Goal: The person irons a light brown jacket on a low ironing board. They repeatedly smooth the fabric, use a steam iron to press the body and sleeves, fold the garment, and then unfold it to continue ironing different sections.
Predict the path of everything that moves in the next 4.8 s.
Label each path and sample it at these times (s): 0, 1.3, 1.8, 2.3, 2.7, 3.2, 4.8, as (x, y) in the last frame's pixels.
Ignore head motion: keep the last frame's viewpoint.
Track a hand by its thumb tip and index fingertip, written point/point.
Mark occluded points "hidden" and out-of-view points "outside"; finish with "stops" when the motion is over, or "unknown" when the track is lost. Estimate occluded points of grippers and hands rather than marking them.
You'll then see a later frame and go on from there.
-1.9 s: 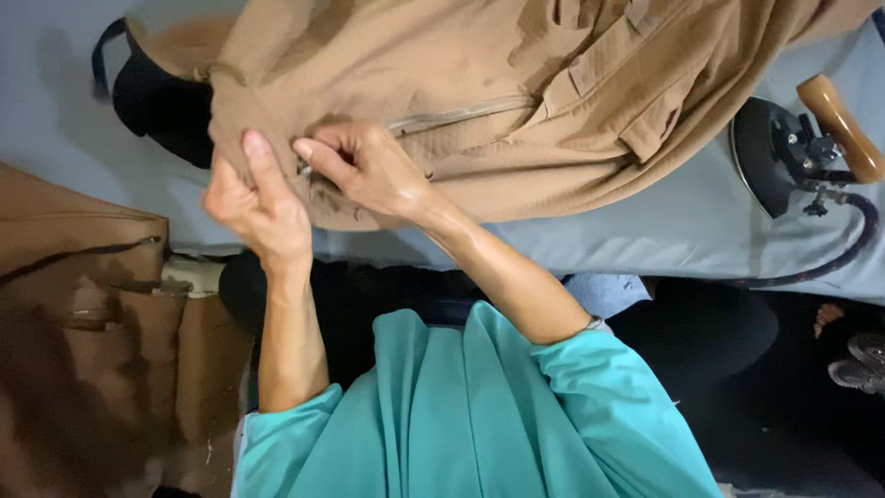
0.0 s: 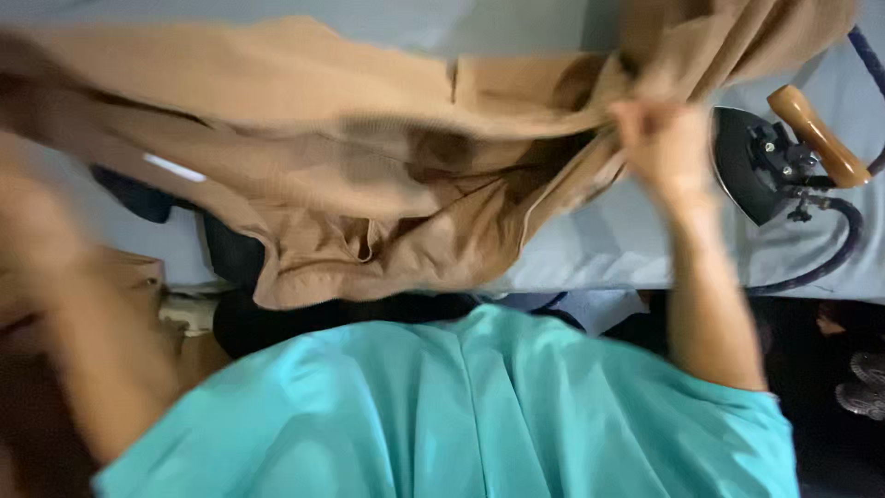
light brown hooded jacket: (401, 159) (388, 183) (432, 131) (405, 95) (458, 84) (544, 107) (469, 99)
right hand: (625, 106)/(636, 111) (531, 212)/(527, 217) (727, 135)/(712, 137) unknown

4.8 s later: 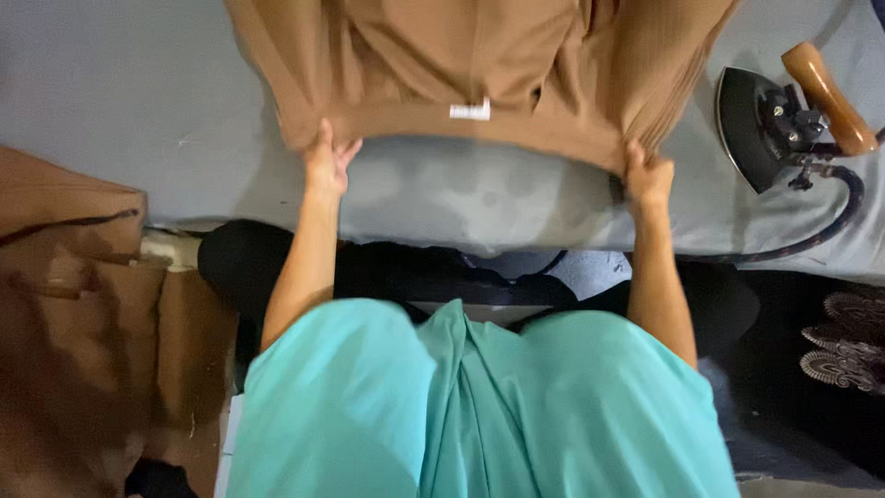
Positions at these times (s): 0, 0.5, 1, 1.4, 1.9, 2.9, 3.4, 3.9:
light brown hooded jacket: (477, 62) (459, 98) (454, 107) (486, 98) (569, 72) (569, 72) (418, 38) (350, 56)
steam iron with wooden handle: (781, 125) (774, 135) (698, 156) (548, 154) (411, 155) (684, 179) (809, 175) (809, 175)
left hand: (324, 103)/(333, 98) (280, 176)/(278, 173) (272, 149)/(268, 173) (286, 155)/(284, 181) (290, 192)/(291, 194) (186, 241)/(181, 237) (427, 211)/(431, 201) (441, 179)/(458, 174)
right hand: (631, 133)/(626, 155) (774, 119)/(784, 95) (728, 195)/(736, 170) (587, 173)/(579, 158) (449, 159)/(436, 139) (704, 180)/(707, 154) (616, 107)/(633, 108) (313, 269)/(311, 254)

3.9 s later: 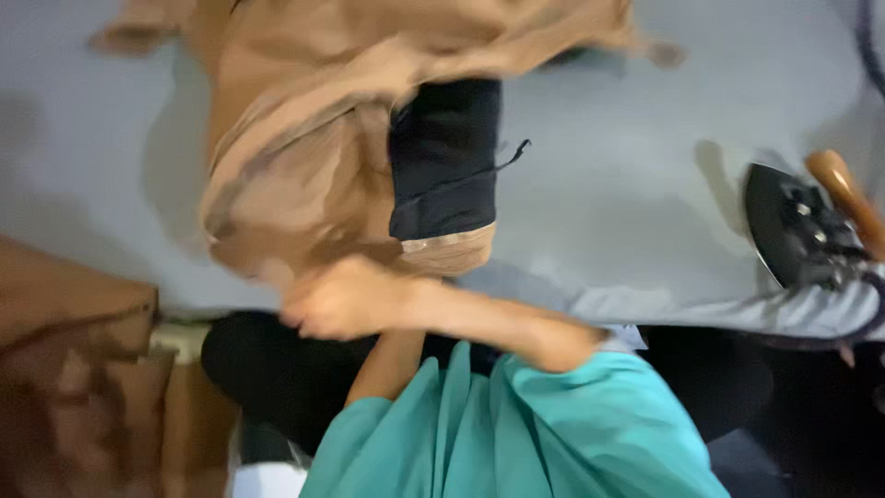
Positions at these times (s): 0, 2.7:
light brown hooded jacket: (353, 125) (274, 113)
right hand: (319, 324)/(317, 309) (743, 184)/(737, 146)

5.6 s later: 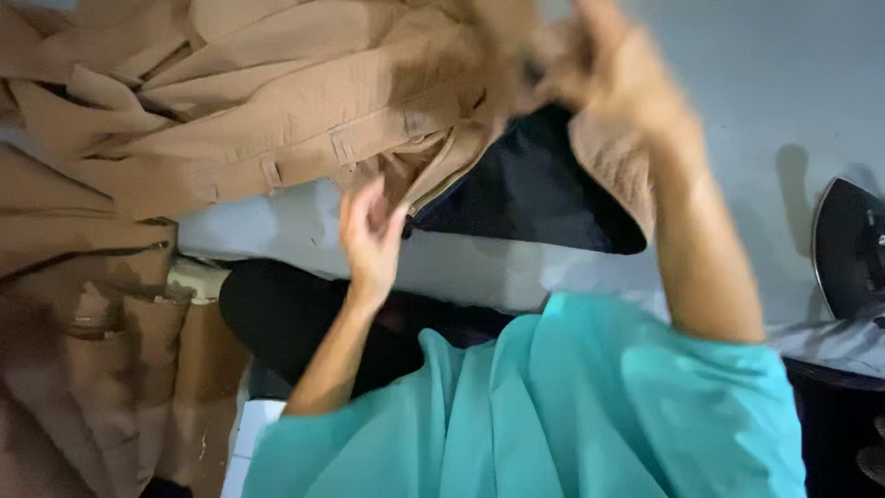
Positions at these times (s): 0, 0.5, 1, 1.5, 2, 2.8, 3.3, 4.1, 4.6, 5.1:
light brown hooded jacket: hidden (352, 104) (362, 90) (339, 147) (352, 162) (368, 152) stops
steam iron with wooden handle: (853, 249) (853, 249) (853, 249) (853, 249) (853, 249) (847, 264) (761, 259) (595, 173) (645, 130) (610, 107)
left hand: (405, 211)/(382, 186) (387, 106)/(374, 80) (248, 49)/(238, 42) (246, 203)/(237, 189) (396, 106)/(374, 108) (463, 195)/(464, 138) (478, 160)/(481, 123) (405, 200)/(395, 150) (413, 216)/(398, 160) (443, 217)/(412, 176)

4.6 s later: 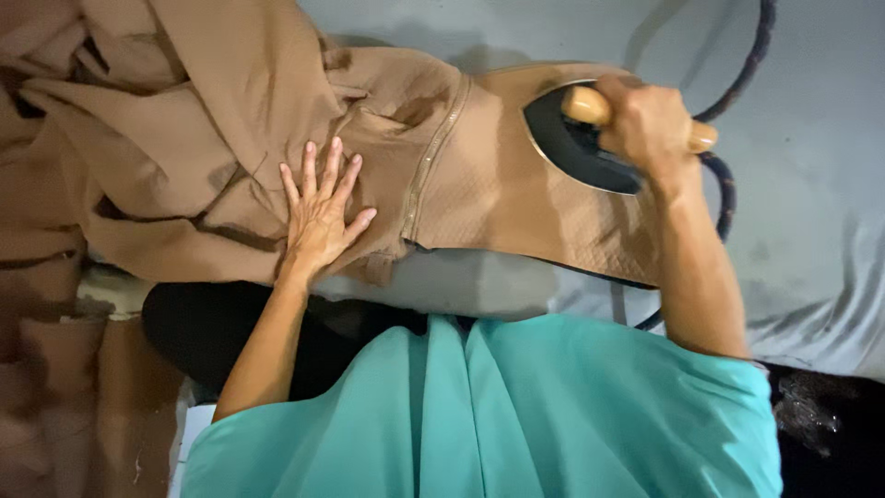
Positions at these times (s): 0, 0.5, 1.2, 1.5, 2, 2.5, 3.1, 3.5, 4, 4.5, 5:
light brown hooded jacket: (304, 138) (304, 138) (304, 138) (304, 138) (304, 138) (304, 138) (304, 162) (246, 93) (349, 116) (309, 136) (309, 136)
steam iron with wooden handle: (602, 134) (568, 111) (479, 175) (590, 245) (649, 96) (711, 174) (748, 203) (748, 203) (748, 203) (753, 219) (725, 201)
left hand: (375, 214)/(358, 157) (406, 215)/(374, 173) (394, 236)/(352, 189) (373, 241)/(331, 198) (361, 265)/(312, 221) (337, 120)/(309, 71) (271, 120)/(276, 82) outside (371, 157)/(354, 129) (381, 165)/(360, 116) (399, 133)/(388, 88)
right hand: (607, 112)/(599, 89) (583, 86)/(585, 60) (495, 139)/(492, 128) (598, 240)/(596, 209) (671, 65)/(672, 44) (740, 136)/(744, 121) (637, 91)/(645, 81) (735, 70)/(736, 68) (636, 202)/(633, 181) (737, 188)/(754, 165) (729, 214)/(739, 180)

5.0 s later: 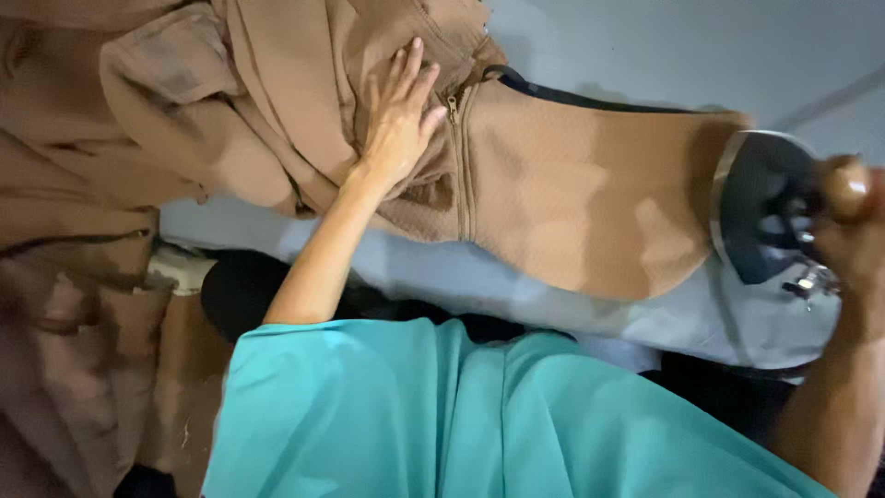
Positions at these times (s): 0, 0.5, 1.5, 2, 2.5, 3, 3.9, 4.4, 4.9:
light brown hooded jacket: (346, 125) (346, 125) (346, 125) (346, 125) (346, 125) (386, 113) (408, 104) (327, 16) (329, 72)
steam iron with wooden handle: (784, 205) (548, 138) (499, 164) (579, 251) (742, 127) (816, 175) (844, 169) stops
left hand: (439, 113)/(431, 67) (456, 139)/(451, 112) (374, 196)/(371, 178) (270, 186)/(262, 167) (249, 199)/(230, 185) outside (368, 157)/(379, 186) outside (220, 144)/(187, 142)
right hand: (787, 217)/(804, 181) (565, 112)/(559, 87) (517, 144)/(508, 126) (593, 243)/(582, 219) (769, 108)/(786, 93) (817, 127)/(834, 116) (701, 76)/(705, 70) outside (721, 167)/(736, 172)

